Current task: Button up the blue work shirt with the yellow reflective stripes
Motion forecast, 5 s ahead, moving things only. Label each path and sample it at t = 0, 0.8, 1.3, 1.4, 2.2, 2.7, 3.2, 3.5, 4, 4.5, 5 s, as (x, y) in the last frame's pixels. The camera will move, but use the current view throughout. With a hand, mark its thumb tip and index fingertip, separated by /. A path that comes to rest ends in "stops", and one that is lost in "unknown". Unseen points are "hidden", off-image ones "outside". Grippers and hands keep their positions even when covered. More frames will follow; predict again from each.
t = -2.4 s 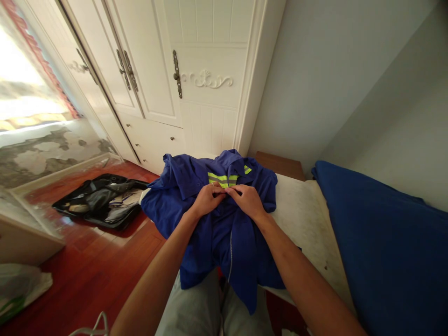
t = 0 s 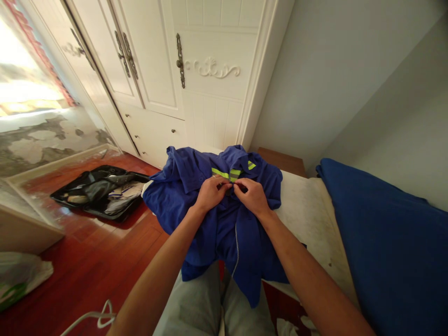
right hand: (236, 186)/(233, 184) (238, 185)/(239, 189) (239, 186)/(237, 187) (238, 185)/(236, 187) (233, 187)/(231, 189) (234, 187)/(231, 188) (234, 187)/(235, 191) stops

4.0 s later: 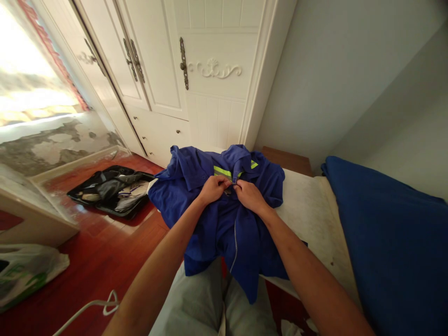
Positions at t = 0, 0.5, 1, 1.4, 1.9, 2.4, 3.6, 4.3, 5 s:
blue work shirt with yellow reflective stripes: (226, 203) (226, 203) (226, 203) (226, 204) (225, 204) (225, 205) (227, 208) (209, 214) (109, 185)
left hand: (230, 182)/(231, 187) (230, 181)/(230, 185) (231, 180)/(230, 185) (232, 185)/(232, 185) (228, 183)/(229, 188) (227, 182)/(229, 187) (204, 165)/(204, 165) (176, 207)/(180, 207) outside
right hand: (235, 186)/(236, 191) (235, 184)/(235, 191) (236, 184)/(237, 191) (237, 184)/(239, 191) (233, 188)/(239, 195) (235, 193)/(240, 197) (304, 160)/(287, 162) (249, 199)/(249, 195) unknown

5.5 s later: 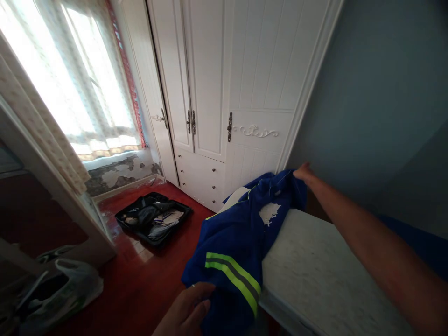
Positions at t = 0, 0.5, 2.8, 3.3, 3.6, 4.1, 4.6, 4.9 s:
blue work shirt with yellow reflective stripes: (238, 238) (238, 244) (231, 229) (231, 234) (230, 233) (223, 234) (218, 236) (219, 240)
left hand: (205, 298)/(211, 287) (233, 261)/(213, 232) (211, 243)/(223, 227) (215, 253)/(225, 232) (219, 253)/(211, 230) (210, 258)/(203, 239) (201, 262)/(194, 252) (203, 271)/(193, 261)
right hand: (286, 178)/(290, 174) (252, 205)/(259, 204) (248, 187)/(261, 179) (244, 186)/(247, 187) (261, 185)/(265, 189) (260, 186)/(265, 179) (255, 198)/(251, 193) (253, 196)/(250, 194)

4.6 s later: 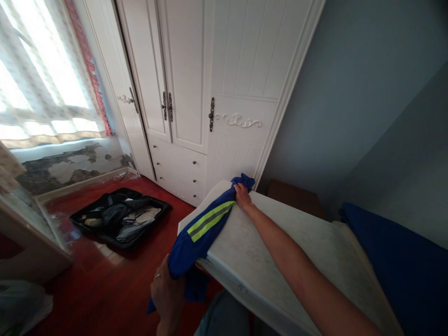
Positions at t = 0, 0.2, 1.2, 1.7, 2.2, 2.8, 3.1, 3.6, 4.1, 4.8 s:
blue work shirt with yellow reflective stripes: (197, 235) (198, 239) (194, 246) (203, 237) (202, 228) (203, 228) (201, 225) stops
plain blue work garment: (402, 264) (402, 264) (402, 264) (402, 264) (402, 264) (402, 264) (402, 264) (402, 264) outside outside
left hand: (176, 267)/(167, 257) (177, 277)/(167, 266) (172, 313)/(173, 304) (208, 245)/(194, 224) (220, 224)/(212, 209) (221, 224)/(211, 209) (222, 223)/(211, 208) (230, 216)/(214, 201) (303, 282)/(295, 256) (306, 269)/(301, 266)
right hand: (238, 192)/(234, 187) (236, 190)/(232, 188) (227, 200)/(222, 196) (223, 181)/(225, 174) (241, 176)/(246, 178) (241, 196)/(233, 189) (265, 237)/(248, 222) outside outside outside

